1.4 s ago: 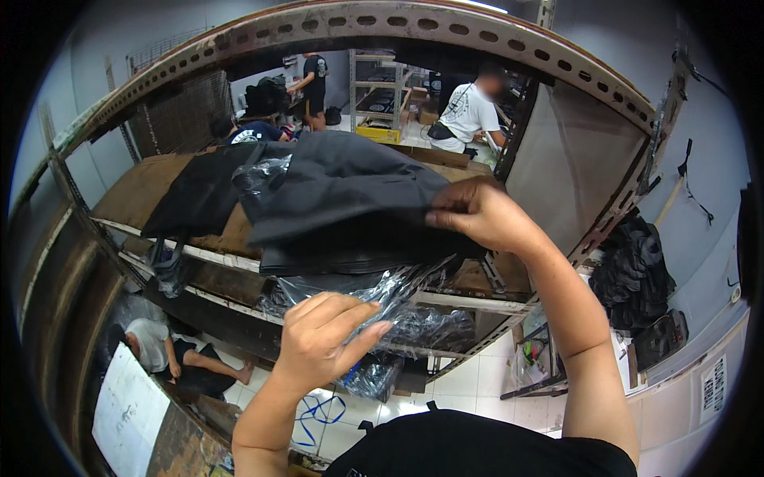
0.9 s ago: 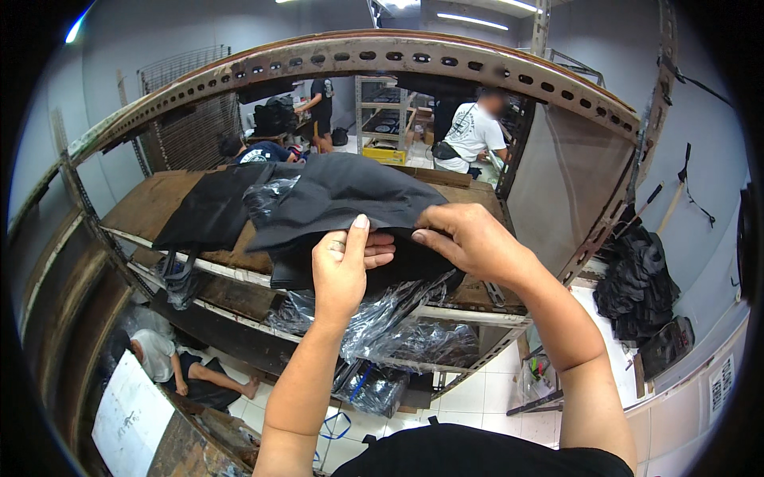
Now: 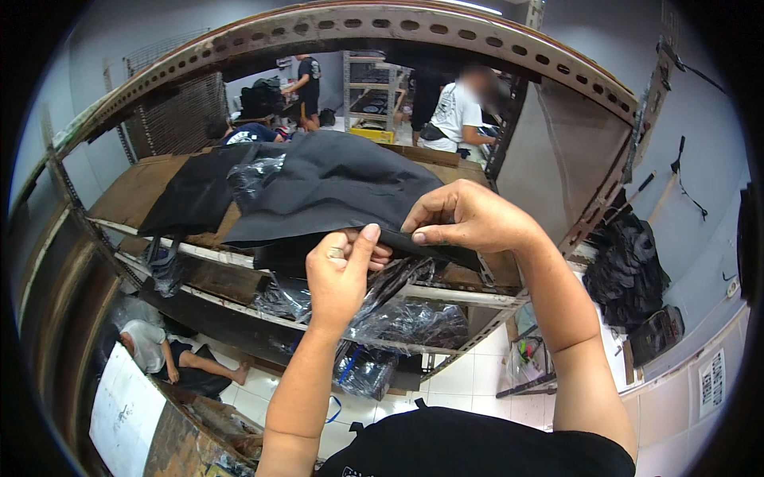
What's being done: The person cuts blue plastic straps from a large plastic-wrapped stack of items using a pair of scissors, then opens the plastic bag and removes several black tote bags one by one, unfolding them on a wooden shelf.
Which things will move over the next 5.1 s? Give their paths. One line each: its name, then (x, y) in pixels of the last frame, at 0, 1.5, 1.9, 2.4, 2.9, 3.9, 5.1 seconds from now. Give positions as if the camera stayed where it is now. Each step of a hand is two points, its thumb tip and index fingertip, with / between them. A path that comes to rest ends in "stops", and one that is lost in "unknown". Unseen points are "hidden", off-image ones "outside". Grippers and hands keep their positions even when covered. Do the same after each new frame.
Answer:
black tote bag: (344, 193) (326, 191) (329, 190) (332, 194) (337, 197) (336, 226) (190, 191)
left hand: (375, 228)/(378, 244) (369, 177)/(368, 146) (372, 191)/(375, 167) (373, 180)/(379, 161) (332, 312)/(314, 304) (245, 275)/(259, 268) (135, 215)/(126, 234)
right hand: (417, 244)/(414, 234) (436, 187)/(435, 176) unknown

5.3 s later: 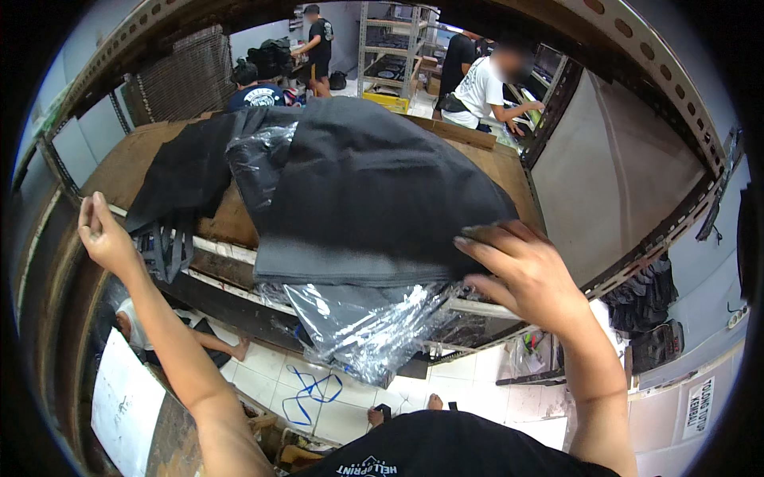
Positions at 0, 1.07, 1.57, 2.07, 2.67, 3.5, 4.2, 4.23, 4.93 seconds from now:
black tote bag: (370, 197) (385, 176) (356, 186) (365, 182) (408, 183) (413, 180) (402, 203) (390, 206) (349, 212)
left hand: (101, 198)/(96, 203) (401, 187)/(379, 173) (400, 205)/(410, 224) (419, 227)/(402, 255) (431, 252)/(430, 223) (405, 192)/(410, 160) (229, 415)/(202, 354) (190, 407)/(166, 341) (210, 175)/(212, 176)
right hand: (479, 281)/(471, 246) (466, 168)/(480, 165) (468, 235)/(471, 224) (466, 200)/(465, 192) (486, 129)/(492, 129) (467, 160)/(445, 150) (411, 201)/(411, 169) (408, 201)/(408, 168) (438, 236)/(439, 179)

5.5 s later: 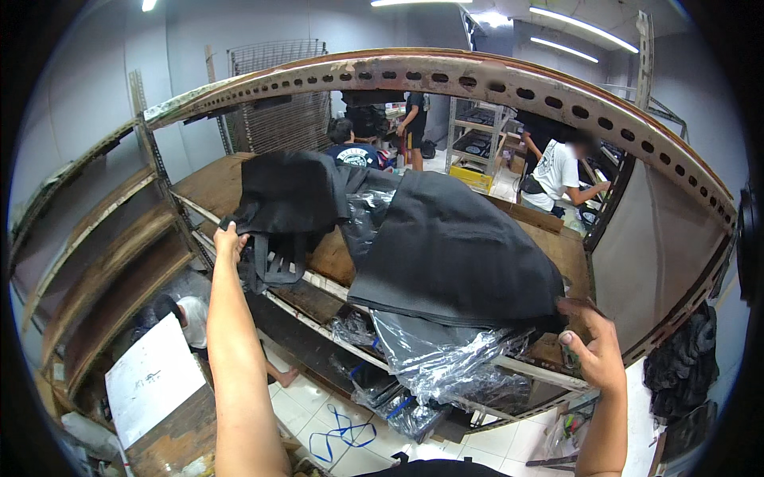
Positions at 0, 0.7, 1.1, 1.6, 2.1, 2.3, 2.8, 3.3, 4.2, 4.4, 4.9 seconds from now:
black tote bag: (451, 253) (451, 253) (447, 253) (462, 249) (464, 268) (474, 274) (479, 259) (490, 266) (455, 312) (436, 312) (305, 181)
left hand: (232, 220)/(231, 222) (224, 205)/(202, 210) (341, 319)/(338, 308) (476, 299)/(469, 294) (440, 309)/(411, 335) (439, 341)/(415, 358) (490, 262)/(496, 216) (451, 340)/(455, 324) (325, 316)/(342, 311) (331, 280)/(335, 274) (219, 197)/(224, 199)
right hand: (560, 337)/(564, 306) (528, 331)/(527, 298) (521, 302)/(526, 293) (511, 323)/(522, 315) (549, 243)/(551, 247) (546, 248)/(551, 247) (507, 285)/(518, 280) (500, 267)/(500, 249) (475, 351)/(480, 297) (484, 341)/(493, 288) (561, 336)/(570, 292)

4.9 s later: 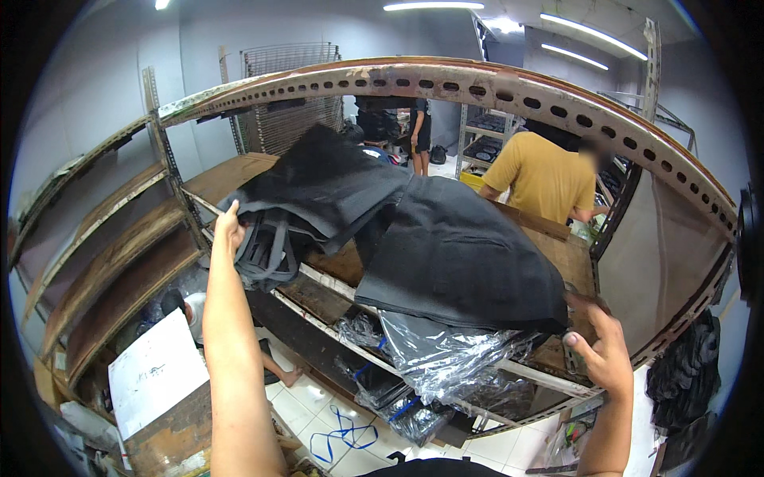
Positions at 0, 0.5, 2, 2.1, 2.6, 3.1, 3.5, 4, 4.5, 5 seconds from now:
black tote bag: (320, 185) (309, 199) (301, 215) stops
black tote bag: (454, 256) (454, 256) (455, 254) (456, 254) (465, 251) (457, 252) (465, 276) (467, 255) (456, 270) (448, 280)
left hand: (235, 197)/(240, 199) (246, 209)/(237, 215) (475, 301)/(476, 303) (477, 299)/(475, 307) (480, 299)/(471, 319) (490, 313)/(479, 324) (448, 338)/(425, 353) (472, 289)/(487, 244) (449, 296)/(452, 277) (368, 418)/(358, 381)
right hand: (563, 340)/(573, 299) (554, 350)/(569, 303) (503, 314)/(511, 309) (500, 316)/(509, 310) (499, 320)/(496, 309) (487, 326)/(511, 320) (526, 247)/(542, 253) (496, 274)/(514, 271) (489, 264)/(484, 248) (490, 275)/(493, 253)

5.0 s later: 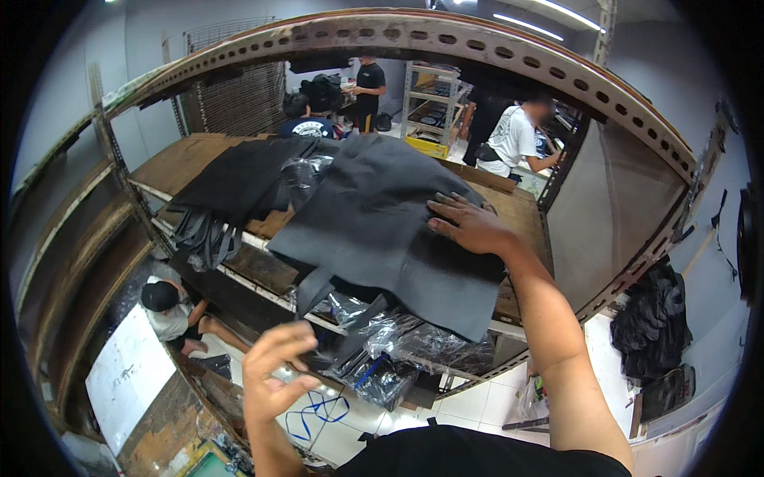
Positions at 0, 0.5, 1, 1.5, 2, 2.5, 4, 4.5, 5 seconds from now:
black tote bag: (388, 233) (397, 233) (306, 184) (252, 178) (238, 174) stops
black tote bag: hidden hidden (394, 206) (394, 206) (394, 206) (395, 184) (384, 197) (392, 208) (384, 223)
left hand: (318, 379)/(303, 341) (310, 246)/(306, 248) (203, 156)/(200, 160) (202, 205)/(194, 200) (301, 201)/(292, 190) (388, 285)/(381, 266) (402, 235)/(402, 204) (384, 237)/(391, 209) (323, 359)/(299, 318)
right hand: (431, 225)/(434, 203) (440, 244)/(439, 209) (486, 230)/(494, 187) (531, 275)/(547, 240) (471, 272)/(463, 252) (451, 227)/(452, 223) (432, 210)/(454, 210) (441, 188)/(435, 182) (427, 222)/(428, 205)

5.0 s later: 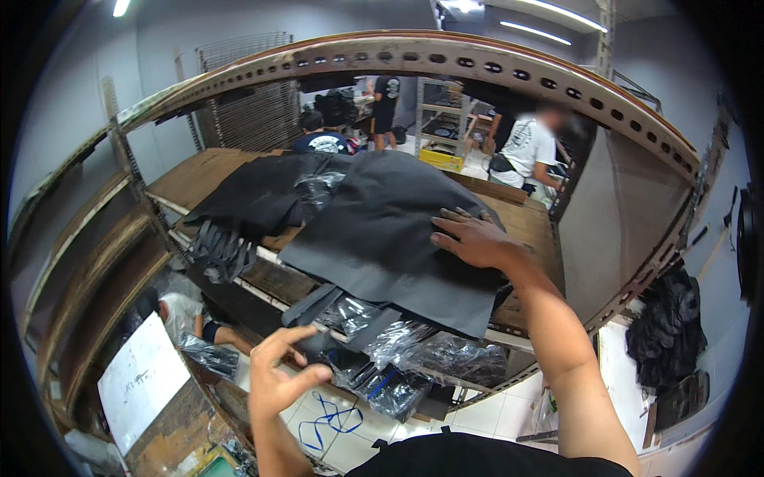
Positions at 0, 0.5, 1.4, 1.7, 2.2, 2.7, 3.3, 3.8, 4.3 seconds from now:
black tote bag: (394, 238) (388, 246) (264, 187) (254, 189) stops
black tote bag: hidden hidden (396, 217) (396, 217) (397, 208) (390, 201) (395, 222) (392, 210) (404, 226)
left hand: (329, 368)/(308, 330) (292, 243)/(296, 242) (213, 209)/(210, 212) (200, 192)/(170, 175) (364, 283)/(358, 265) (395, 249)/(399, 255) (379, 267)/(360, 281) (409, 236)/(410, 207) (398, 242)/(398, 219)
right hand: (435, 237)/(437, 220) (421, 269)/(428, 232) (529, 276)/(534, 246) (500, 277)/(508, 243) (457, 260)/(463, 252) (442, 255)/(446, 250) (449, 215)/(468, 220) (425, 240)/(446, 242) (442, 212)/(436, 207)

